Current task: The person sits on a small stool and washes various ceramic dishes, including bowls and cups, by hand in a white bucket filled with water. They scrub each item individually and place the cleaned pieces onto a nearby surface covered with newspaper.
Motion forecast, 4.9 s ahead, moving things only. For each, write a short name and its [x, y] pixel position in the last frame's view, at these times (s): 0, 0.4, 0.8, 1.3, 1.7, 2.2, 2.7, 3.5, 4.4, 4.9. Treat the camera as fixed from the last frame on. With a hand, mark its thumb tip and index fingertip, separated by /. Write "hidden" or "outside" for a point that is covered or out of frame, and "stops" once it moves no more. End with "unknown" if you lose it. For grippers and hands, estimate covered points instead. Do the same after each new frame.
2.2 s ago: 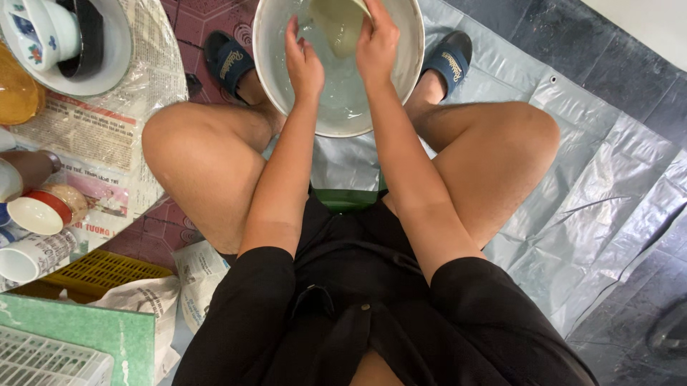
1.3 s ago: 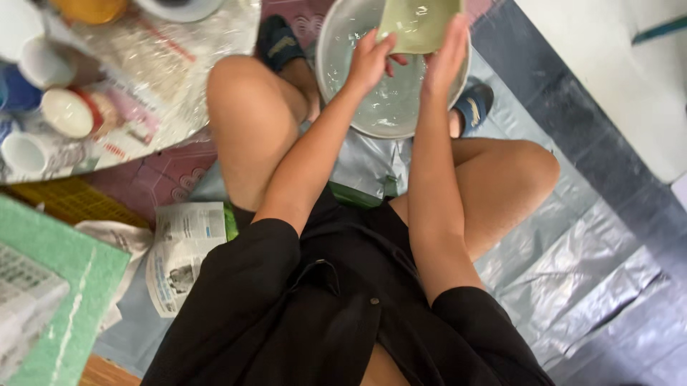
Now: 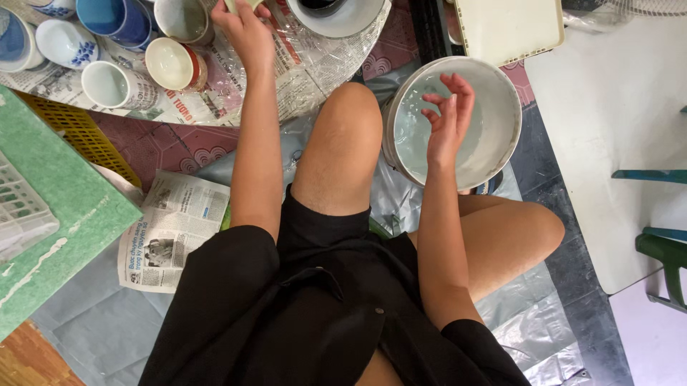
pale green spouted bowl: [243, 3] [242, 6] outside stops
cream two-handled cup with blue pattern: hidden hidden hidden outside outside outside [510, 90] [454, 112] [439, 114] [437, 108]
left hand: outside [243, 4]/outside [266, 62]/[252, 44] outside outside [377, 28]/[392, 9] [496, 118]/[508, 113] [472, 120]/[480, 101] [442, 129]/[442, 130] [437, 117]/[440, 120]
right hand: [453, 95]/[456, 76] [435, 95]/[440, 73] [412, 100]/[406, 86] [267, 180]/[252, 170] [278, 178]/[265, 167] [399, 108]/[430, 74] [494, 126]/[477, 124] [439, 125]/[432, 135] [444, 132]/[432, 138] [446, 126]/[445, 129]

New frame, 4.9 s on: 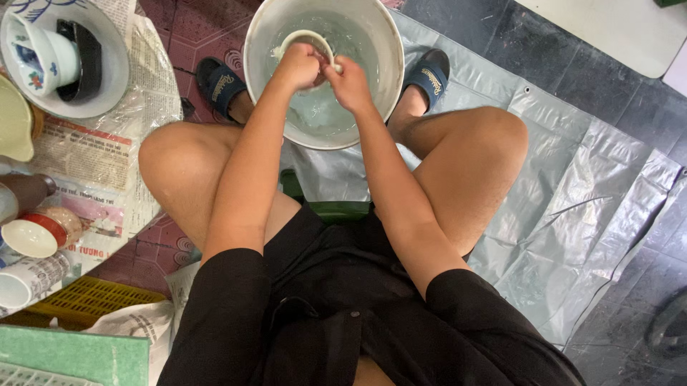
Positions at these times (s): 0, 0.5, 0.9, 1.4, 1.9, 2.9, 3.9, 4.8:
cream two-handled cup with blue pattern: [306, 56] [322, 19] [330, 50] [309, 66] [309, 49] [326, 36] [310, 58] [342, 34]
left hand: [316, 62]/[324, 59] [302, 56]/[305, 56] [305, 52]/[308, 51] [304, 55]/[308, 57] [313, 66]/[319, 62] [312, 67]/[309, 57] [318, 75]/[325, 61] [311, 67]/[313, 61]
right hand: [325, 66]/[330, 68] [334, 50]/[343, 39] [340, 66]/[347, 57] [321, 71]/[321, 79] [329, 56]/[329, 68] [338, 53]/[344, 43] [333, 62]/[329, 74] [345, 43]/[355, 33]

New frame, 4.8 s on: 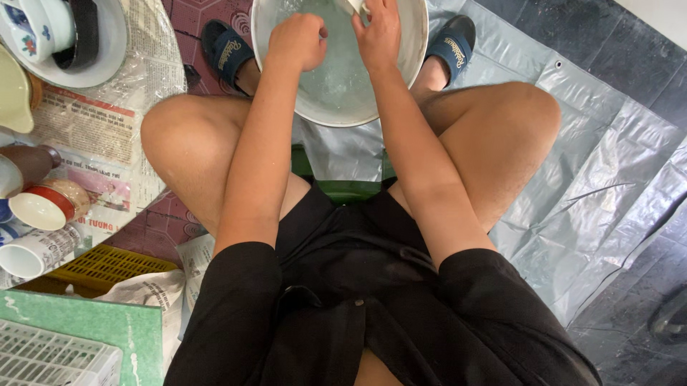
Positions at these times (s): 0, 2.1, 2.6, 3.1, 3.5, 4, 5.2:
cream two-handled cup with blue pattern: [352, 5] [322, 29] [319, 38] [326, 34] [329, 47] [326, 20] [337, 37]
left hand: [319, 45]/[321, 37] [314, 9]/[315, 21] unknown
right hand: [356, 16]/[367, 4] [336, 13]/[329, 7] [344, 15]/[321, 28] [339, 3]/[337, 8] [329, 36]/[335, 35] outside [358, 4]/[350, 13]

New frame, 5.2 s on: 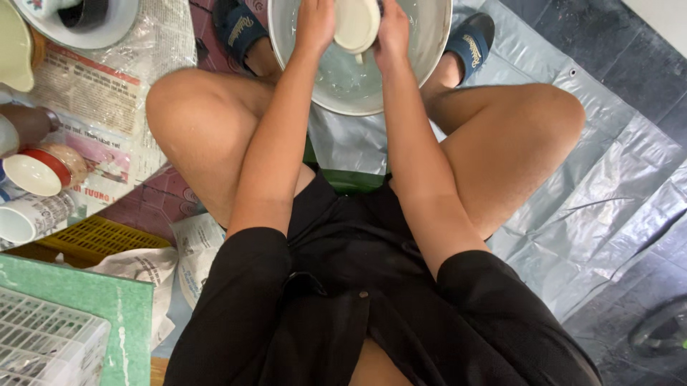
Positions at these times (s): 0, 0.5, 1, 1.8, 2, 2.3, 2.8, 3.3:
cream two-handled cup with blue pattern: [356, 24] [355, 23] [354, 19] [338, 20] [343, 22] [341, 27] [343, 27] [362, 5]
right hand: outside outside outside/[372, 5] [416, 3]/outside outside outside outside [381, 9]/outside

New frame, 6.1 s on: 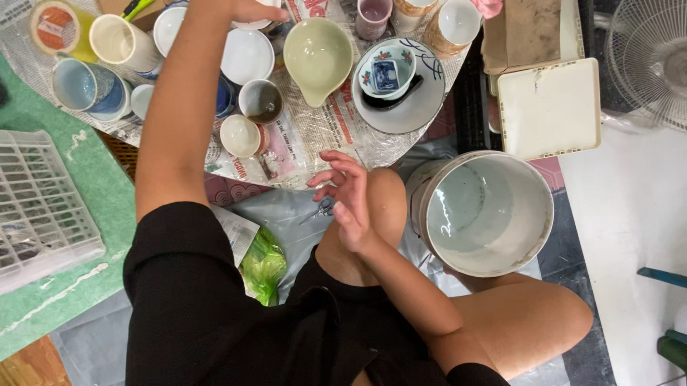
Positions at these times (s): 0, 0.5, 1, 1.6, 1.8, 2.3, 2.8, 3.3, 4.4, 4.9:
small white dish with red motif: [253, 13] hidden hidden [542, 241] [490, 210] [481, 198] [524, 209] [510, 214] [502, 215] [509, 212]
right hand: [338, 207]/[337, 162] [322, 210]/[322, 168] [384, 184]/[375, 132] [491, 195]/[485, 188] [462, 196]/[463, 192] [442, 189]/[441, 188] [460, 183]/[457, 179] [466, 190]/[458, 186] [461, 189]/[458, 187] [461, 187]/[465, 180]

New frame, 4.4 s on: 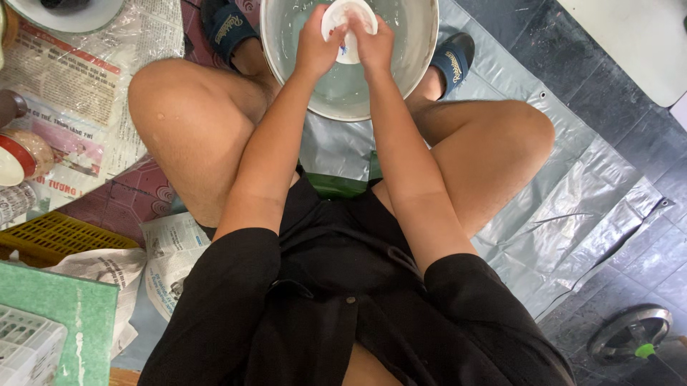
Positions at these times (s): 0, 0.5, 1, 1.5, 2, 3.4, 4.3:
small white dish with red motif: [349, 30] [339, 27] [344, 17] [339, 21] [343, 17] outside [372, 25]
left hand: [343, 24]/[336, 14] [319, 10]/[323, 6] [319, 8]/outside [325, 15]/[303, 1] [330, 6]/[331, 7] outside [335, 40]/[328, 18]
right hand: [355, 17]/[355, 17] [347, 18]/[347, 4] [357, 3]/outside [352, 16]/[351, 13] [359, 6]/[354, 4] outside [382, 28]/[390, 5]

